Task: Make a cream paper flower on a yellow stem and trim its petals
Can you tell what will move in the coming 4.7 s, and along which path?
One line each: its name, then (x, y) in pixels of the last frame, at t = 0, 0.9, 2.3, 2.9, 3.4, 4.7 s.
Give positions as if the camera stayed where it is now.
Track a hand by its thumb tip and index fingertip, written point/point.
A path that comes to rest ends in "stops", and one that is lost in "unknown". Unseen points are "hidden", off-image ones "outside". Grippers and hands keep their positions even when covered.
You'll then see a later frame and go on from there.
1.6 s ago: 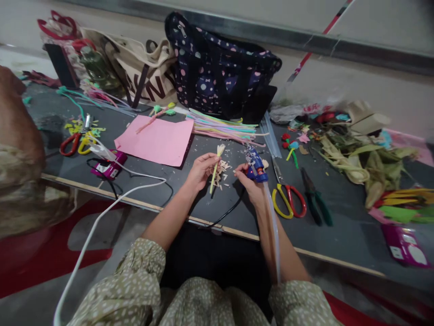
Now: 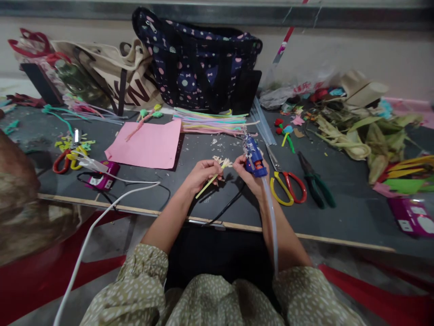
cream paper flower on a yellow stem: (214, 177) (214, 181) (215, 166) (213, 162) stops
blue hot glue gun: (254, 157) (248, 160) (251, 162) (235, 170) stops
left hand: (224, 171)/(220, 172) (223, 176)/(222, 176) (217, 159)/(217, 162) (213, 156)/(213, 160) stops
right hand: (234, 164)/(242, 162) (232, 168)/(237, 165) (236, 165)/(237, 168) (223, 177)/(225, 177) stops

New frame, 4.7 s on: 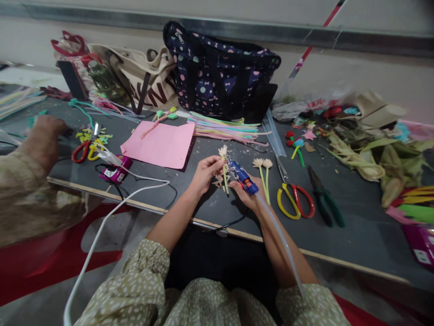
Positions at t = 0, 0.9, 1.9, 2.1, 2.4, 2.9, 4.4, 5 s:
cream paper flower on a yellow stem: (224, 167) (224, 166) (202, 161) (200, 161) (201, 161) (215, 167) (219, 179) (218, 182)
blue hot glue gun: (243, 178) (243, 178) (236, 170) (232, 167) (226, 170) (252, 163) (263, 163) (258, 164)
left hand: (225, 161)/(224, 164) (225, 161)/(223, 164) (201, 152)/(201, 155) (198, 152)/(199, 155) (200, 151)/(200, 155) (220, 159)/(217, 162) (229, 173)/(227, 175) (230, 176)/(228, 178)
right hand: (230, 182)/(231, 180) (230, 181)/(233, 183) (229, 177)/(231, 174) (225, 176)/(229, 174) (222, 178)/(227, 175) (232, 169)/(237, 170) (243, 168)/(250, 169) (240, 171)/(246, 171)

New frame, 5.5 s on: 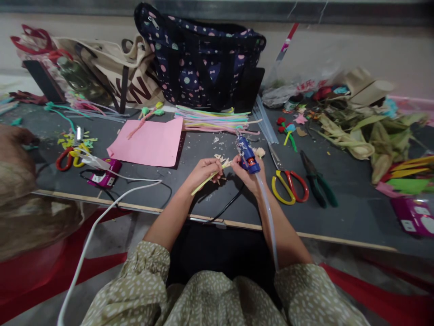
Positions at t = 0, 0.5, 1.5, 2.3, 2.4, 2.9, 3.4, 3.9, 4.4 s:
cream paper flower on a yellow stem: (211, 177) (218, 169) (213, 161) stops
blue hot glue gun: (248, 156) (259, 154) (238, 167) stops
left hand: (221, 169)/(221, 172) (223, 161)/(220, 165) (215, 154)/(213, 157) stops
right hand: (232, 163)/(237, 161) (241, 156)/(243, 160) (223, 171)/(224, 172) (222, 172)/(226, 175) (222, 171)/(226, 175) (222, 172)/(226, 176) stops

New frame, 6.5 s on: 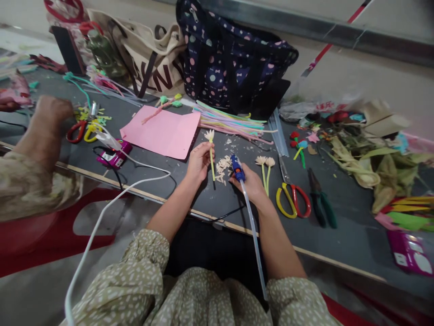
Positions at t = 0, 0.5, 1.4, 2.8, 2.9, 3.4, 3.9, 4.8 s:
cream paper flower on a yellow stem: (212, 153) (213, 154) (208, 152) (228, 167) (228, 167) (226, 167) (222, 173) (222, 175)
blue hot glue gun: (237, 168) (242, 166) (233, 171) (263, 161) (263, 161) (270, 160) (272, 161) (264, 162)
left hand: (214, 144)/(212, 147) (216, 145)/(215, 148) (210, 143)/(209, 145) (235, 161)/(230, 162) (234, 160)/(229, 162) (233, 160)/(228, 162) (232, 169)/(229, 170) (233, 171)/(231, 172)
right hand: (232, 179)/(235, 175) (234, 175)/(238, 172) (226, 182)/(231, 178) (241, 165)/(245, 165) (241, 165)/(246, 165) (247, 162)/(252, 164) (249, 165)/(257, 166) (244, 167)/(250, 167)

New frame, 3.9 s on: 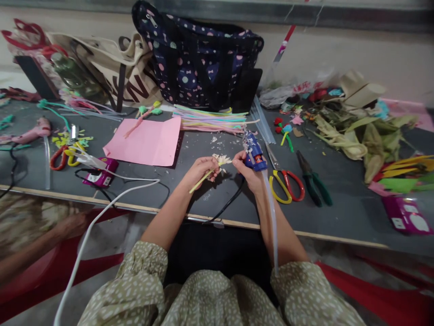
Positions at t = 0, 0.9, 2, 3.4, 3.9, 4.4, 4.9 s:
cream paper flower on a yellow stem: (210, 173) (209, 176) (212, 176) (211, 161) stops
blue hot glue gun: (255, 152) (248, 155) (247, 156) (234, 166) stops
left hand: (219, 167)/(216, 169) (220, 169)/(218, 171) (221, 170)/(219, 171) (214, 153)/(212, 158) stops
right hand: (233, 160)/(242, 160) (230, 163)/(236, 162) (231, 163)/(238, 162) (221, 172)/(221, 166) (220, 172)/(221, 171) (219, 172)/(224, 175) (219, 173)/(225, 177)

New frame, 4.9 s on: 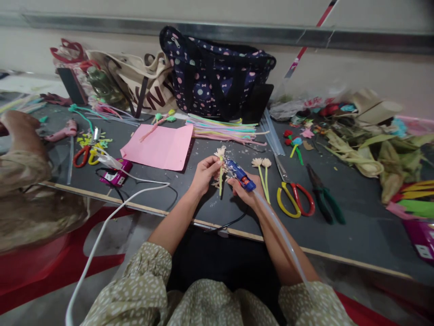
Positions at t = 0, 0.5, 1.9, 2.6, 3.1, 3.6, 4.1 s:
cream paper flower on a yellow stem: (221, 168) (221, 168) (221, 168) (221, 168) (219, 168) (211, 166) (211, 164)
left hand: (224, 162)/(220, 166) (224, 162)/(220, 166) (223, 161)/(220, 166) (223, 161)/(219, 165) (222, 160)/(219, 164) (214, 157)/(210, 160) (213, 156)/(210, 159)

